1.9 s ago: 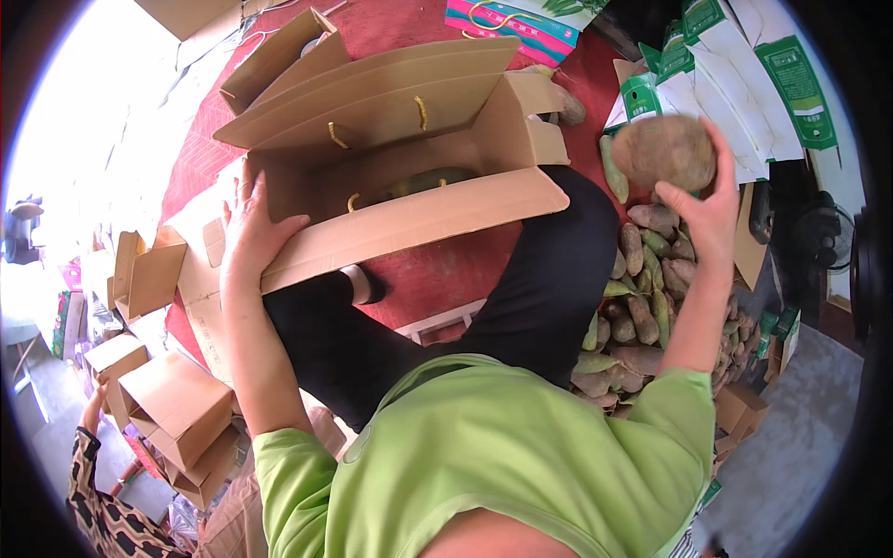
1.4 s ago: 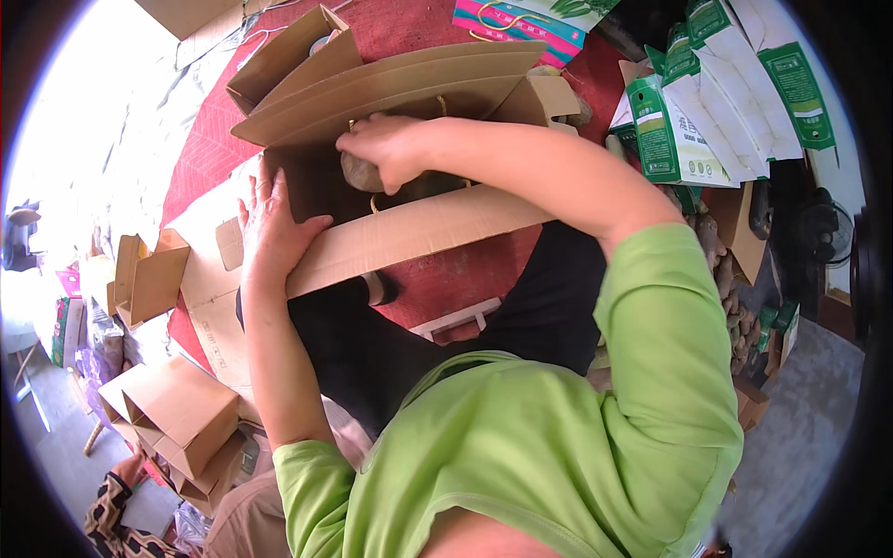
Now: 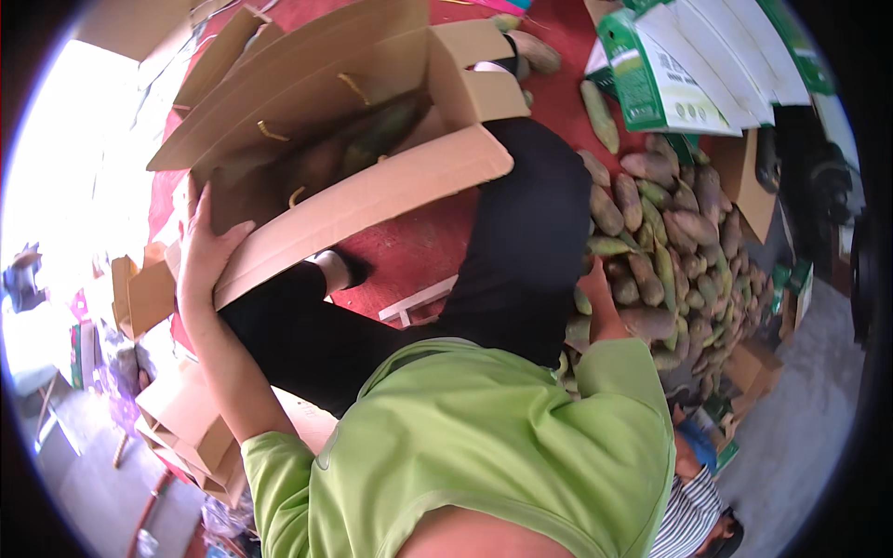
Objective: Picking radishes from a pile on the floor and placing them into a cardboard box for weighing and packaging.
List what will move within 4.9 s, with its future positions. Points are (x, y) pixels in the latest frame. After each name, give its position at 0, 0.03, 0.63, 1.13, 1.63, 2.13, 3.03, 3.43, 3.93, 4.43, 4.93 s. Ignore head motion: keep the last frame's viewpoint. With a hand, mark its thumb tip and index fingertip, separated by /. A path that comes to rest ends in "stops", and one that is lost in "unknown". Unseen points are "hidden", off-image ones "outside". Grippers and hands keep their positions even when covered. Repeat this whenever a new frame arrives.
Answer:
cardboard box with yellow rope handles: (335, 146) (333, 148) (326, 156) (347, 143) (340, 148) (347, 140) (355, 156) (345, 153) (341, 155) (337, 157) (348, 148)
long dull green radish: hidden hidden (609, 221) (620, 55) (408, 144) stops
slender green radish: hidden hidden hidden hidden hidden hidden hidden (614, 153) outside (316, 164) (349, 147)
right hand: (571, 275)/(592, 253) (568, 274)/(588, 252) (588, 237)/(606, 215) (659, 61)/(702, 1) (423, 79)/(432, 63) (587, 193)/(592, 182) (560, 198)/(567, 175) (592, 163)/(605, 141) (454, 7)/outside (324, 164)/(292, 144) (573, 79)/(573, 54)

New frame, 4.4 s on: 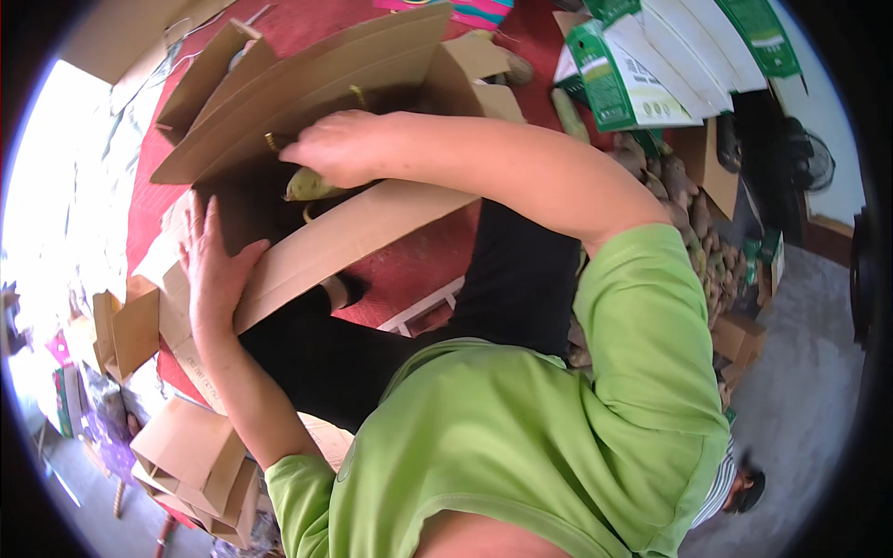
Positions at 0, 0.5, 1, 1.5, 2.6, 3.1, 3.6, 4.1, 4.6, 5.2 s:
slender green radish: (313, 183) (343, 163) stops
tapered green radish: hidden hidden hidden hidden (362, 119) (388, 153) stops
left hand: (256, 245)/(212, 197) (246, 247)/(210, 197) (239, 261)/(207, 203) (256, 257)/(216, 198) (262, 250)/(214, 200) (245, 251)/(208, 200) (239, 253)/(207, 200) unknown
right hand: (330, 180)/(293, 160) (557, 91)/(555, 69) (527, 241)/(531, 250) (517, 206)/(525, 203) (396, 142)/(346, 85) (483, 77)/(469, 38) (548, 251)/(553, 254) (533, 268)/(541, 276) (549, 236)/(562, 225) (587, 80)/(617, 24)

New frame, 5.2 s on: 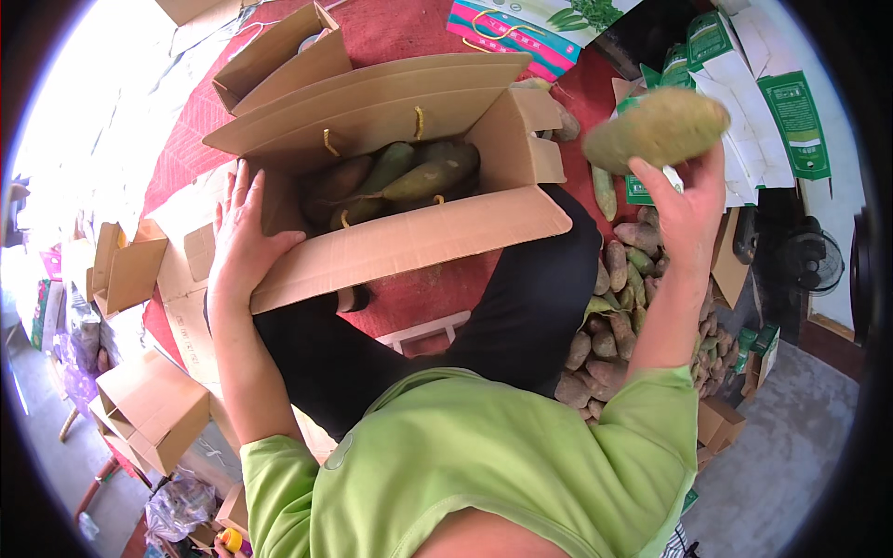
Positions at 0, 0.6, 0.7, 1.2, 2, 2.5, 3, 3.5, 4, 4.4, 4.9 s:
plump yellow-green radish: (656, 130) (356, 171) (365, 185) stops
green radish with long root: hidden hidden hidden hidden hidden hidden hidden (622, 207) (478, 109) (424, 138) (440, 152)
right hand: (634, 159)/(673, 113) (391, 146)/(400, 116) (439, 139)/(437, 114) (596, 215)/(596, 206) (553, 304)/(551, 305) (562, 294)/(556, 302) (556, 284)/(555, 283) (597, 242)/(604, 225) (530, 153)/(527, 102) (492, 150)/(470, 111) (527, 96)/(525, 70)

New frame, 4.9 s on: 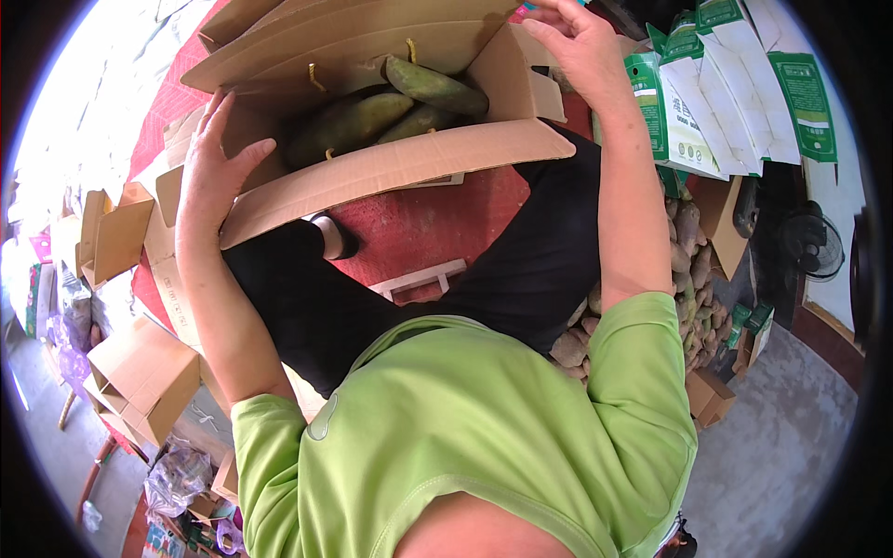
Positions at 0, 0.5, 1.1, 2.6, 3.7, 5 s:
cardboard box with yellow rope handles: (374, 119) (373, 108) (373, 108) (161, 299) hidden hidden
left hand: (266, 144)/(233, 89) (243, 123)/(227, 95) (300, 193)/(285, 145) (145, 369)/(143, 369) (279, 261)/(279, 247) (174, 120)/(167, 113)
right hand: (528, 27)/(526, 3) (546, 29)/(542, 12) (515, 6)/outside (154, 243)/(156, 239) (232, 150)/(231, 143) (799, 130)/(809, 146)

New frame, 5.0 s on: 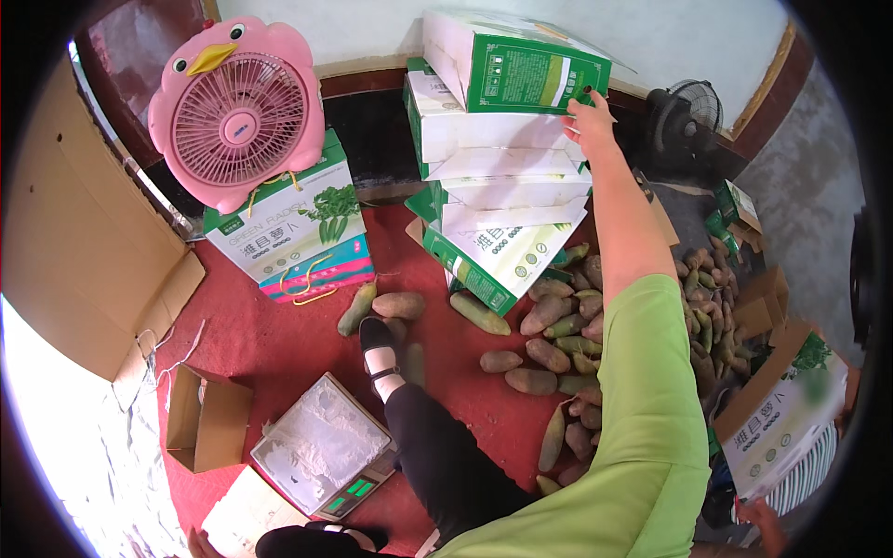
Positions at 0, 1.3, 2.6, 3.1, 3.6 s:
green and white printed carton: (513, 67) (207, 449) outside (273, 484) (270, 458)
left hand: (203, 534)/(195, 529) (247, 517)/(235, 506) (268, 537)/(261, 526) (268, 546)/(267, 533) (260, 546)/(255, 534)
right hand: (565, 104)/(588, 93) (478, 378)/(466, 313) (392, 356)/(385, 341) (508, 427)/(503, 408) (486, 490)/(478, 467)

